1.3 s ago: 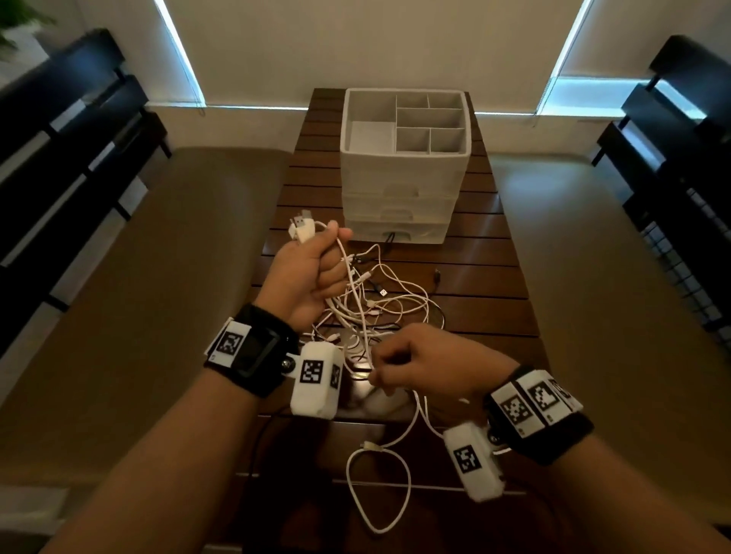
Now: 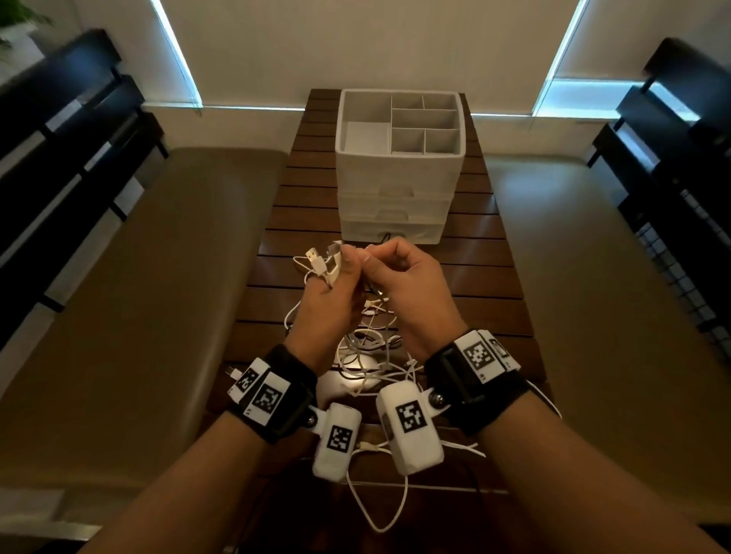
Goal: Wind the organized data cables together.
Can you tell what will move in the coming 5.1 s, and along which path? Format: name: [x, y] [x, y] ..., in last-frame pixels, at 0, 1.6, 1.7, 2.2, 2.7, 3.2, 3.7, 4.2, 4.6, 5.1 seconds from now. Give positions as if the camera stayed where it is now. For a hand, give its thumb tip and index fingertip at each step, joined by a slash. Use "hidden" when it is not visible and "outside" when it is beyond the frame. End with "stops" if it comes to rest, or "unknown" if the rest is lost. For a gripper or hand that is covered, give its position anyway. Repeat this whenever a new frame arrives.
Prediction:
bundle of white data cables: [348, 308] [361, 347] [344, 337] [333, 325] [337, 335] [383, 329] [352, 298] [337, 293] [345, 318] [374, 321]
left hand: [348, 249]/[376, 266] [369, 257]/[371, 249] [355, 228]/[367, 252] [325, 233]/[301, 275] [286, 245]/[275, 283] [411, 333]/[391, 348] [348, 265]/[342, 293] [321, 270]/[316, 295] [332, 323]/[300, 339] [408, 319]/[419, 295]
right hand: [360, 257]/[363, 262] [321, 216]/[318, 191] [330, 228]/[333, 192] [346, 341]/[363, 351] [424, 324]/[432, 337] [392, 328]/[398, 323] [396, 305]/[408, 322] [465, 325]/[498, 329] [440, 326]/[469, 339] [444, 327]/[467, 334]

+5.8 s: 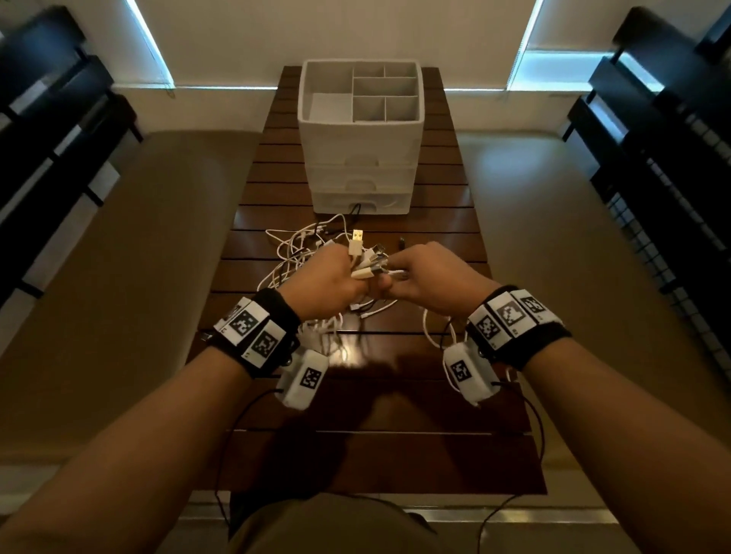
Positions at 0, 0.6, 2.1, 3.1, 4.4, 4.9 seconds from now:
bundle of white data cables: [363, 274] [405, 285] [306, 266] [308, 286] [347, 321] [338, 340]
left hand: [391, 283]/[369, 291] [415, 286]/[398, 300] [285, 249]/[270, 274] [345, 248]/[330, 266] [373, 306]/[363, 316] [263, 274]/[258, 311]
right hand: [374, 289]/[387, 291] [473, 289]/[484, 298] [479, 252]/[462, 257] [363, 252]/[364, 190] [362, 317]/[365, 310] [479, 309]/[488, 308]

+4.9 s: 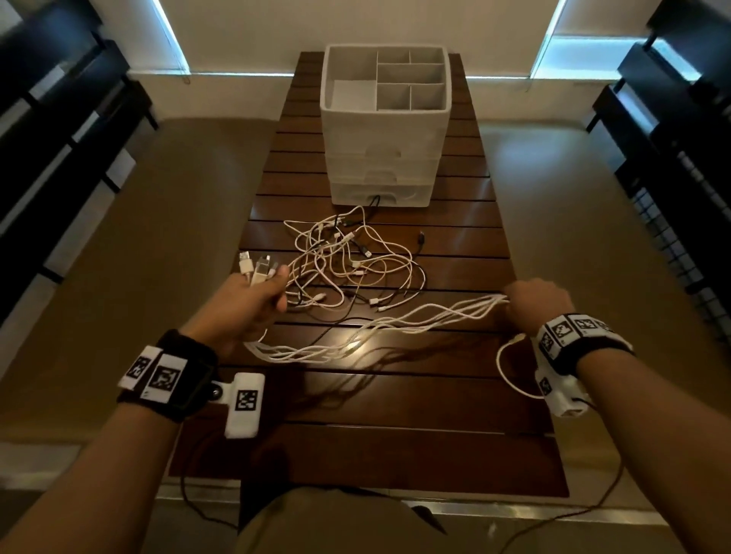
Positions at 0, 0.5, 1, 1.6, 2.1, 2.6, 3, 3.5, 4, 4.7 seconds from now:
bundle of white data cables: [360, 335] [353, 325] [397, 312] [373, 334] [368, 335] [371, 315] [369, 307] [353, 280] [335, 285] [318, 270]
black data cable: [405, 274] [405, 274] [405, 274] [405, 274] [401, 230] [369, 119] [350, 156] [307, 186] [294, 234] [321, 264]
left hand: [287, 267]/[282, 305] [352, 232]/[325, 280] [348, 271]/[327, 302] [364, 287]/[336, 312] [359, 292]/[326, 312] [351, 255]/[329, 285] [340, 229]/[332, 269] [366, 217]/[362, 236] [336, 212]/[346, 238] [320, 200]/[309, 239]
right hand: [502, 307]/[512, 305] [341, 352]/[337, 304] [315, 359]/[339, 361] [414, 242]/[435, 245] [414, 229]/[418, 234] [425, 120]/[436, 110] [390, 176]/[396, 168] [362, 233]/[357, 228] [340, 272]/[349, 254] [357, 293]/[365, 288]

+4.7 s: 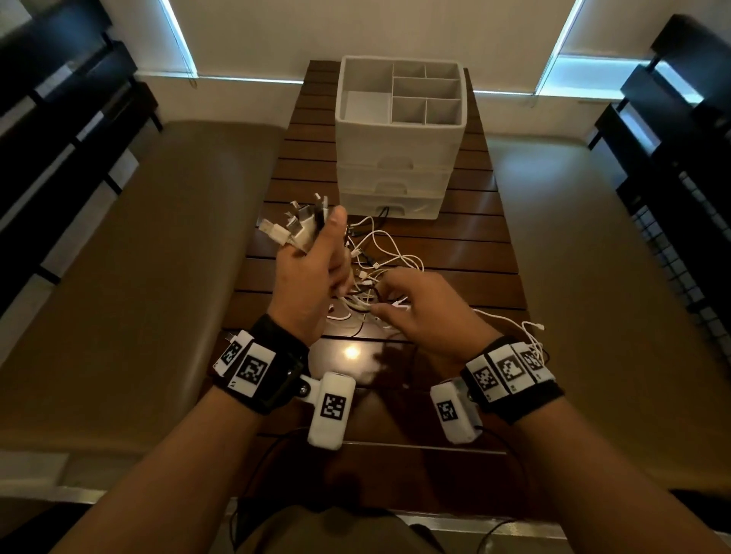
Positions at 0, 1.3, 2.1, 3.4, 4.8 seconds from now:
bundle of white data cables: [337, 286] [344, 335] [340, 377] [358, 329] [382, 292]
white data cable: [276, 326] [276, 326] [276, 326] [382, 153] [391, 293]
left hand: [341, 215]/[329, 254] [308, 245]/[295, 296] [346, 316]/[329, 334] [343, 242]/[365, 266] [409, 236]/[396, 243]
right hand: [371, 308]/[379, 303] [366, 338]/[385, 346] [325, 318]/[307, 312] [424, 128]/[424, 126] [392, 311]/[386, 318]

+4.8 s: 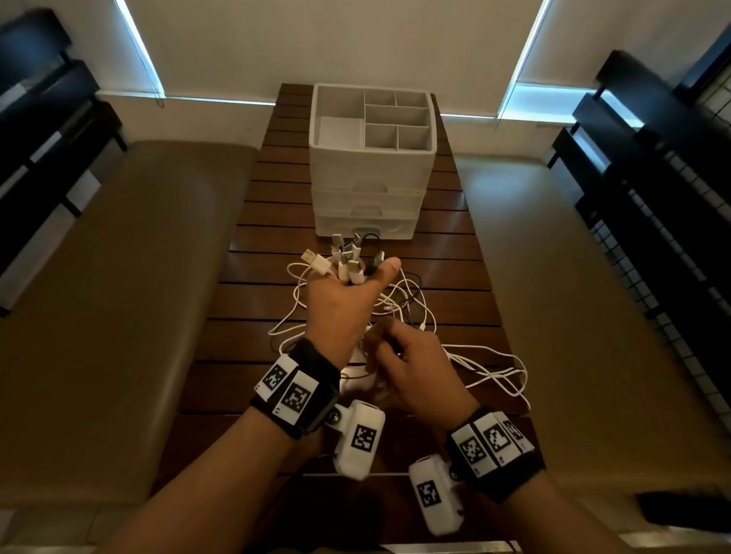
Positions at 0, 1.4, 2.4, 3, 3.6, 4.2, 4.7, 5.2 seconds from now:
bundle of white data cables: [363, 320] [362, 334] [377, 380] [384, 405] [363, 396] [337, 336] [336, 358] [342, 342]
left hand: [388, 263]/[375, 271] [337, 240]/[299, 286] [356, 275]/[347, 321] [370, 323]/[324, 344] [350, 294]/[322, 340] [298, 237]/[272, 291] [273, 240]/[253, 288] [333, 261]/[310, 301]
right hand: [374, 338]/[367, 346] [394, 286]/[399, 288] [456, 341]/[463, 342] [388, 356]/[401, 325] [369, 310]/[374, 297] [360, 344]/[371, 345] [419, 385]/[427, 347] [324, 344]/[338, 360]

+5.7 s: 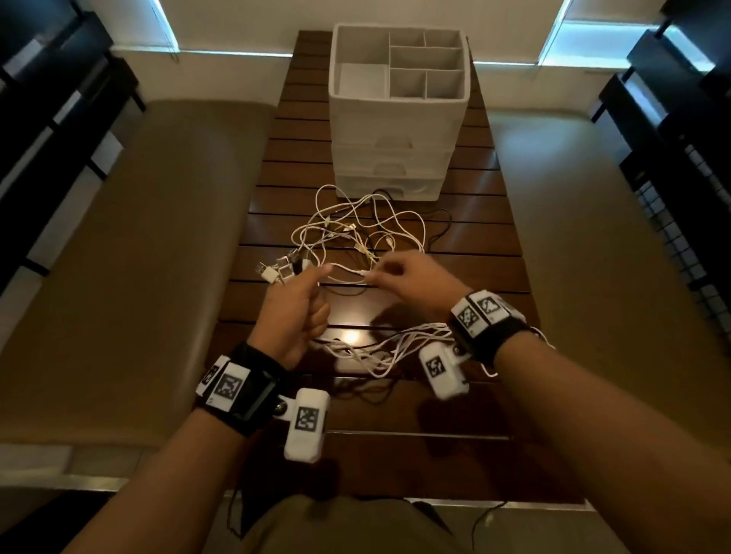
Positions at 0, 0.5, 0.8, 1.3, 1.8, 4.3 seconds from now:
bundle of white data cables: [371, 352] [359, 354] [374, 343] [368, 309] [363, 302] [387, 302]
black data cable: [432, 223] [432, 223] [392, 192] [370, 267] [415, 299] [379, 315]
left hand: [329, 268]/[310, 289] [333, 273]/[311, 298] [340, 257]/[342, 287] [328, 210]/[355, 220] [318, 201]/[335, 225] [394, 222]/[389, 209]
right hand: [364, 275]/[367, 281] [384, 253]/[385, 259] [405, 197]/[399, 200] [379, 281]/[376, 276] [455, 326]/[449, 325] [348, 190]/[339, 148]

